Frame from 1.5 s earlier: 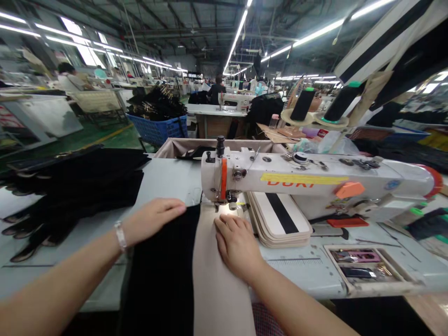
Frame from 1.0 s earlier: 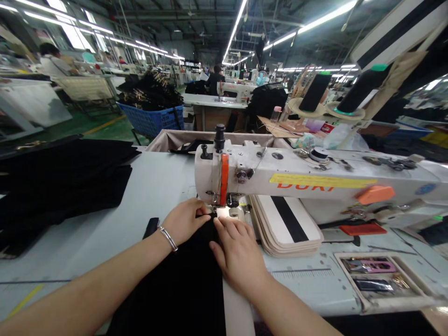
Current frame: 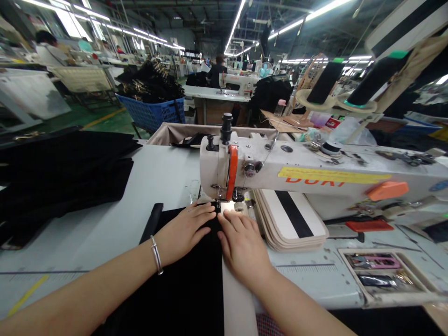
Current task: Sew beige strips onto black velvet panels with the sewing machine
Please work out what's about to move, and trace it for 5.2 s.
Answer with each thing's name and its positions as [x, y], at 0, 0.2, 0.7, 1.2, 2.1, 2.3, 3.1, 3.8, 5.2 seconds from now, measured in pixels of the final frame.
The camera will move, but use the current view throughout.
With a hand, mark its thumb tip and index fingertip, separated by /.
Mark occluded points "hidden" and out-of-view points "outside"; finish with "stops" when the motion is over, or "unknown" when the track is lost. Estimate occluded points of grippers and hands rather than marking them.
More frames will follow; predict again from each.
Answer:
black velvet panel with zipper: [178, 278] [178, 287] [177, 274] [174, 282] [175, 260] [175, 248] [181, 209] [187, 182] [183, 175]
beige panel with rounded corners: [234, 289] [235, 298] [237, 279] [238, 283] [235, 274] [234, 266] [230, 222] [228, 206] [213, 206]
left hand: [209, 230]/[218, 217] [208, 230]/[218, 218] outside outside [205, 291]/[229, 270] [208, 279]/[228, 260] [201, 262]/[217, 259] [211, 219]/[217, 218] [205, 213]/[207, 200]
right hand: [222, 234]/[218, 216] [223, 233]/[218, 217] outside outside unknown

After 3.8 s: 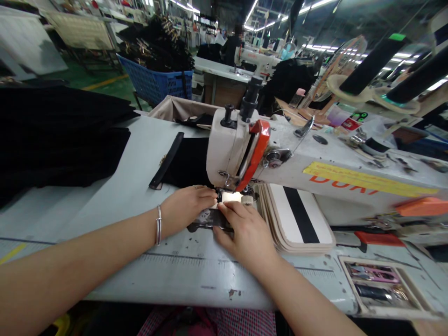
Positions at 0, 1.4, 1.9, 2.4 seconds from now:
black velvet panel with zipper: [189, 163] [185, 155] hidden hidden
beige panel with rounded corners: [231, 196] [215, 194] hidden hidden
left hand: [210, 207]/[217, 207] [205, 200]/[208, 186] unknown
right hand: [218, 227]/[218, 206] [226, 218]/[218, 200] [227, 219]/[217, 204] [270, 235]/[273, 210]

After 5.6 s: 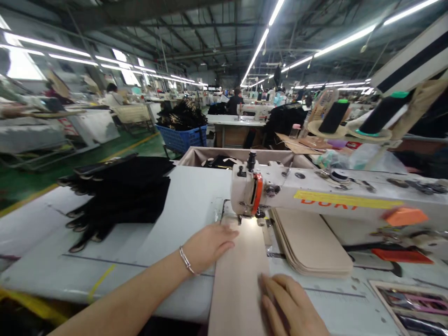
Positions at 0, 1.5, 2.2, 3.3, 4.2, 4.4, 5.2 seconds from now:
black velvet panel with zipper: [130, 182] [199, 291] [210, 281] [208, 284] [210, 274] [211, 269] [211, 234]
beige panel with rounded corners: [240, 280] [258, 308] [262, 297] [260, 300] [264, 287] [263, 287] [254, 245]
left hand: [227, 236]/[234, 228] [228, 228]/[230, 229] [234, 221]/[234, 222] [233, 233]/[241, 230] outside [230, 322]/[253, 298] [227, 291]/[246, 292]
right hand: [261, 291]/[253, 270] [245, 249]/[240, 233] [240, 250]/[241, 226] [240, 250]/[240, 229] outside outside [246, 302]/[240, 285]

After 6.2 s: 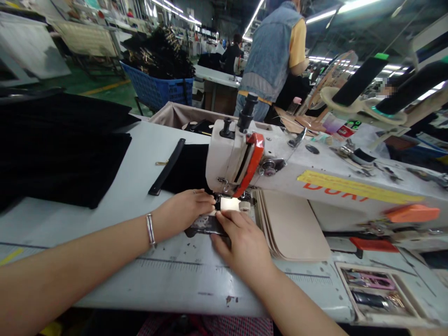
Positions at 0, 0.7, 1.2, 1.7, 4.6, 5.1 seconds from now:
black velvet panel with zipper: [188, 170] [186, 163] [185, 159] [189, 152] hidden hidden
beige panel with rounded corners: [230, 203] [228, 202] [221, 200] [208, 196] hidden hidden
left hand: [207, 212]/[216, 213] [208, 200]/[217, 204] [208, 203]/[214, 194] [197, 182]/[197, 180] unknown
right hand: [216, 235]/[216, 214] [215, 229]/[217, 208] [221, 229]/[217, 211] [228, 224]/[217, 212] outside unknown

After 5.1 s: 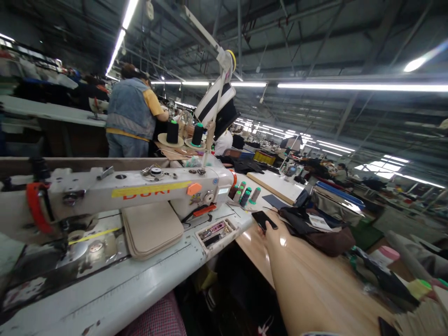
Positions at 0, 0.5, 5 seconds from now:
black smartphone: [219, 250] [258, 225] [258, 225]

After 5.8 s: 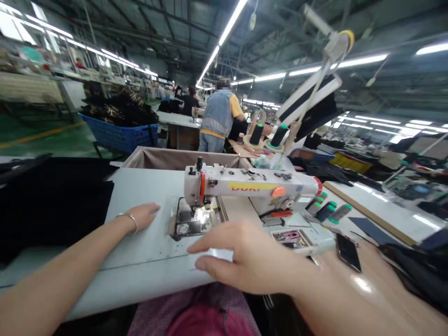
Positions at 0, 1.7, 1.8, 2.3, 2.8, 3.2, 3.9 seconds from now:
beige panel with rounded corners: [242, 210] [203, 275] [201, 276] [194, 279] [193, 279] [192, 276] [197, 254]
left hand: [156, 215]/[157, 212] [189, 253]/[199, 240] [190, 249]/[199, 237] [189, 234]/[196, 226] [189, 230]/[196, 223] [190, 231]/[198, 223] [94, 175]/[89, 177]
right hand: [197, 274]/[186, 262] [203, 327]/[199, 300] [219, 300]/[218, 273] [214, 269]/[213, 250] [213, 261]/[211, 245] [210, 251]/[206, 246] [196, 240]/[192, 225]

